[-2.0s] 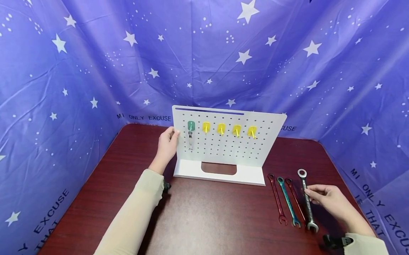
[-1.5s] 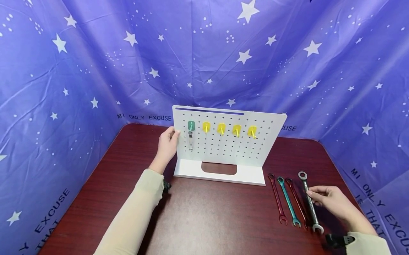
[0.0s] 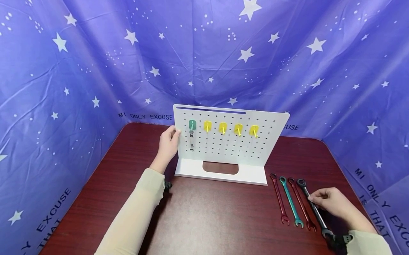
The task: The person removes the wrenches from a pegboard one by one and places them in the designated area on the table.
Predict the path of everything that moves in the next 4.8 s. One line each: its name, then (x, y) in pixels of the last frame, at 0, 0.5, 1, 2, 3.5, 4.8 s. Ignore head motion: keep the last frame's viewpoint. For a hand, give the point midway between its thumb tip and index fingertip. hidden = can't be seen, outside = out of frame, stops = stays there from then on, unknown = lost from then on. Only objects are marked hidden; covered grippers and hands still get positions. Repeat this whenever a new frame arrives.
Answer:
right hand: (314, 200) (317, 198) (310, 190) (276, 173) (240, 167) (220, 160)

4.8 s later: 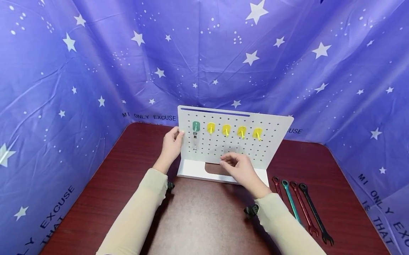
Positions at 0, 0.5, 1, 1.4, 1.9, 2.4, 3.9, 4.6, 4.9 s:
small silver wrench: (195, 141) (195, 141) (195, 141) (195, 141) (195, 141) (195, 141) (195, 150) stops
right hand: (223, 162) (217, 160) (211, 156) (208, 150) (203, 145) (195, 144) stops

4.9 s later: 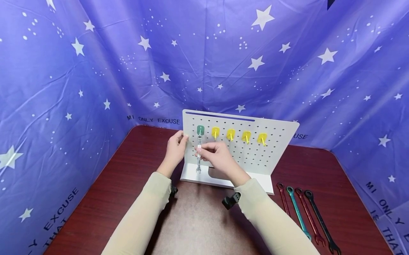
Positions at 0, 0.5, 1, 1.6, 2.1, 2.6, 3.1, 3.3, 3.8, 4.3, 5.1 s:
small silver wrench: (199, 154) (200, 158) (204, 160) (210, 161) (214, 163) (218, 165) (223, 167) (226, 167) (233, 170) (236, 172) (243, 173)
right hand: (199, 150) (200, 153) (204, 155) (210, 157) (214, 158) (219, 161) (223, 162) (226, 163) (234, 165) (237, 166) (244, 167)

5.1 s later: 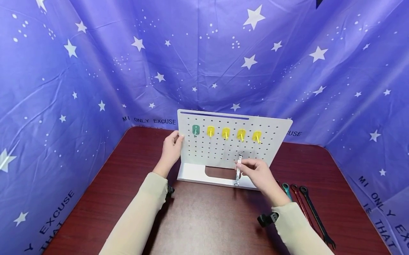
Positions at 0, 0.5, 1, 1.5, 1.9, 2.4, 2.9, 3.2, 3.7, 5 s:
small silver wrench: (238, 171) (242, 172) (245, 173) (249, 175) (253, 175) (255, 177) (258, 179) (261, 181) (268, 182) (285, 187)
right hand: (240, 165) (244, 166) (247, 167) (251, 169) (255, 169) (257, 171) (261, 174) (264, 176) (271, 178) (287, 181)

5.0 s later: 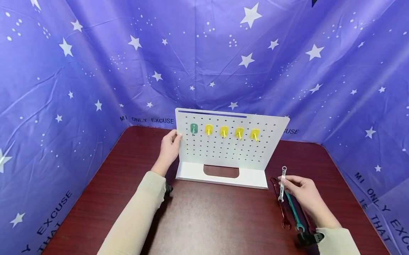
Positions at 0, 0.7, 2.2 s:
small silver wrench: (282, 184) (295, 187) (316, 199)
right hand: (285, 179) (297, 183) (318, 194)

